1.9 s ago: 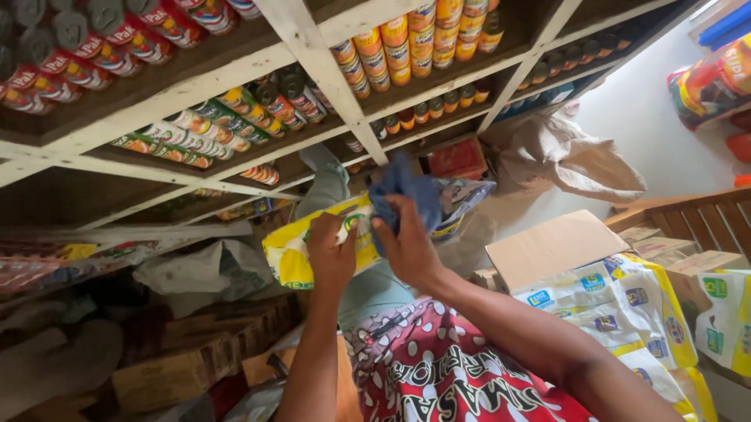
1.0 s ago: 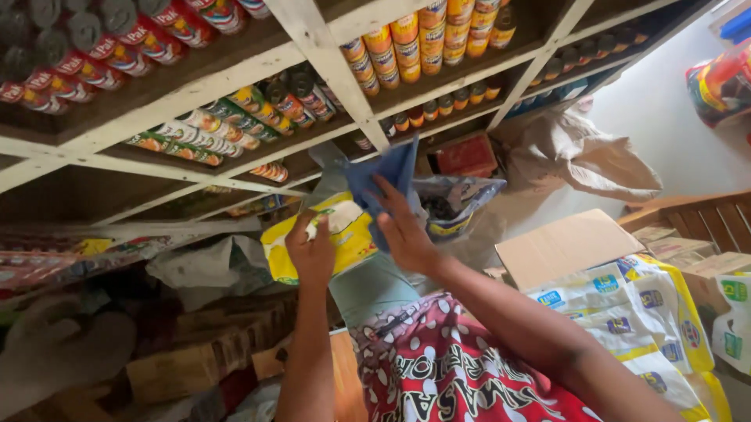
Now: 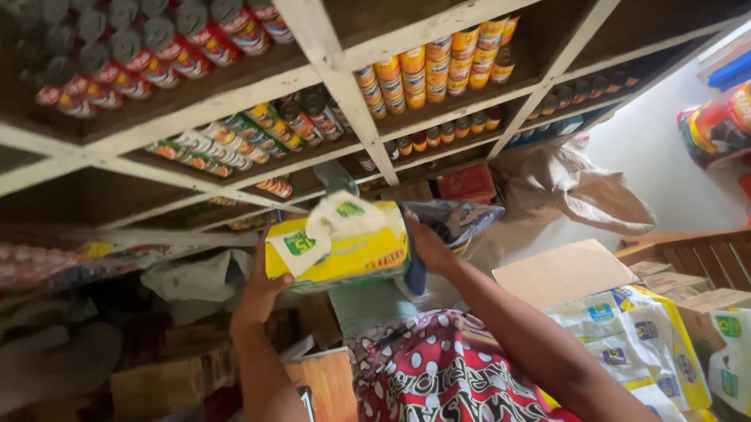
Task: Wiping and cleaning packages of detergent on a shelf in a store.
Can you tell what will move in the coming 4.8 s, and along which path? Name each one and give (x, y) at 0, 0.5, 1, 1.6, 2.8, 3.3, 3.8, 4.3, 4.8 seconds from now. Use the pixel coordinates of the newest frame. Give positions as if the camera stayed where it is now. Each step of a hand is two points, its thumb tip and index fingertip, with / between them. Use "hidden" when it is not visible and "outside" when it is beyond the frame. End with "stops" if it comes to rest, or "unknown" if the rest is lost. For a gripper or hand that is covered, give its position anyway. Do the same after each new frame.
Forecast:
green and yellow diaper pack: (338, 246) (343, 243) (336, 227) (318, 249) (328, 226) (325, 225) (332, 234) (329, 230) (330, 236)
blue cleaning cloth: (414, 264) (413, 214) (323, 258) (332, 193) (350, 194) (345, 197) (352, 183) (347, 236) (354, 184)
left hand: (295, 279)/(272, 231) (305, 264)/(324, 273) (290, 261)/(322, 267) (285, 263)/(315, 265) (288, 255)/(320, 261) (288, 259)/(319, 261) (299, 257)/(325, 260) (322, 266)/(299, 260) (322, 257)/(287, 259)
right hand: (403, 207)/(395, 233) (421, 202)/(418, 206) (333, 282)/(312, 259) (329, 223)/(318, 192) (345, 225)/(343, 210) (355, 218)/(350, 211) (349, 175)/(358, 172) (371, 247)/(361, 225) (354, 200)/(352, 175)

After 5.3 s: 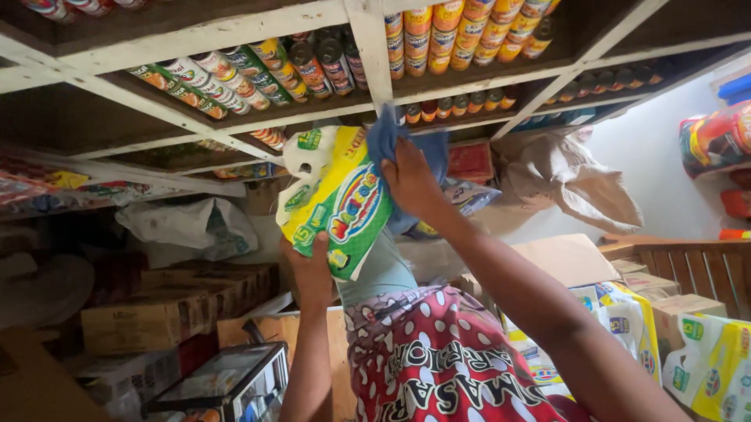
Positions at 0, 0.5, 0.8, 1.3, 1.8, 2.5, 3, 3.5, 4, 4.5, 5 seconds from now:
green and yellow diaper pack: (338, 202) (342, 208) (330, 214) (340, 191) (338, 198) (319, 222) (307, 217) (308, 221) (311, 220) (305, 222) (338, 240)
blue cleaning cloth: (405, 158) (396, 159) (380, 174) (326, 245) (323, 263) (357, 183) (378, 142) (341, 151) (344, 157) (334, 215) (366, 180)
left hand: (326, 230)/(291, 226) (321, 234)/(295, 233) (294, 217)/(294, 218) (289, 239)/(291, 238) (290, 247)/(301, 245) (312, 272)/(294, 260) (288, 261)/(298, 254) (285, 265)/(299, 260) (289, 268)/(305, 267) (281, 258)/(292, 264) (289, 250)/(296, 253)
right hand: (379, 171)/(389, 146) (384, 178)/(396, 147) (378, 198)/(388, 161) (329, 284)/(314, 253) (321, 320)/(304, 272) (347, 187)/(343, 167) (386, 169)/(384, 152) (342, 204)/(341, 165) (340, 195)/(345, 185) (356, 247)/(351, 221) (355, 223)/(366, 213)

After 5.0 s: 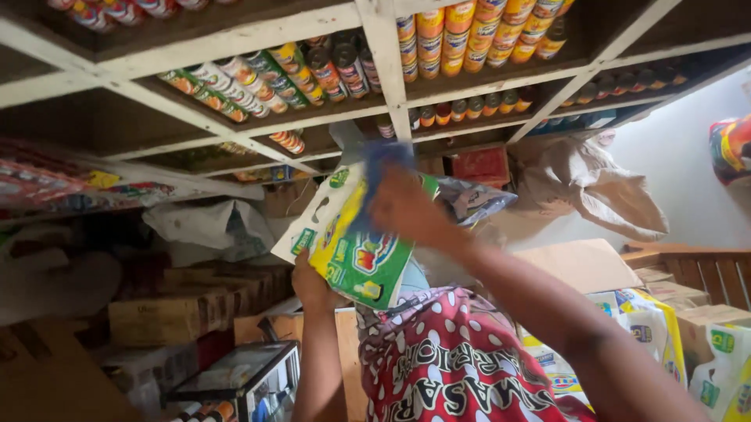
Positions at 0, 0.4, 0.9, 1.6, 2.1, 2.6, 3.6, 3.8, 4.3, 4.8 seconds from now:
green and yellow diaper pack: (352, 237) (358, 215) (355, 210) (344, 220) (345, 214) (346, 213) (361, 202) (362, 227) (358, 223) (371, 190)
blue cleaning cloth: (380, 176) (328, 274) (321, 260) (352, 229) (357, 242) (359, 240) (342, 232) (393, 164) (403, 181) (392, 254)
left hand: (305, 244)/(312, 248) (301, 244)/(318, 246) (300, 240)/(311, 240) (295, 245)/(311, 243) (299, 239)/(311, 238) (302, 237)/(317, 239) (305, 225)/(323, 229) (305, 227)/(324, 230) (293, 206)/(320, 213) (323, 210)/(339, 203)
right hand: (369, 217)/(380, 208) (347, 305)/(348, 293) (338, 277)/(321, 261) (353, 241)/(345, 219) (359, 263)/(353, 234) (363, 261)/(350, 233) (349, 266)/(346, 250) (385, 180)/(385, 161) (405, 191)/(407, 179) (376, 298)/(373, 281)

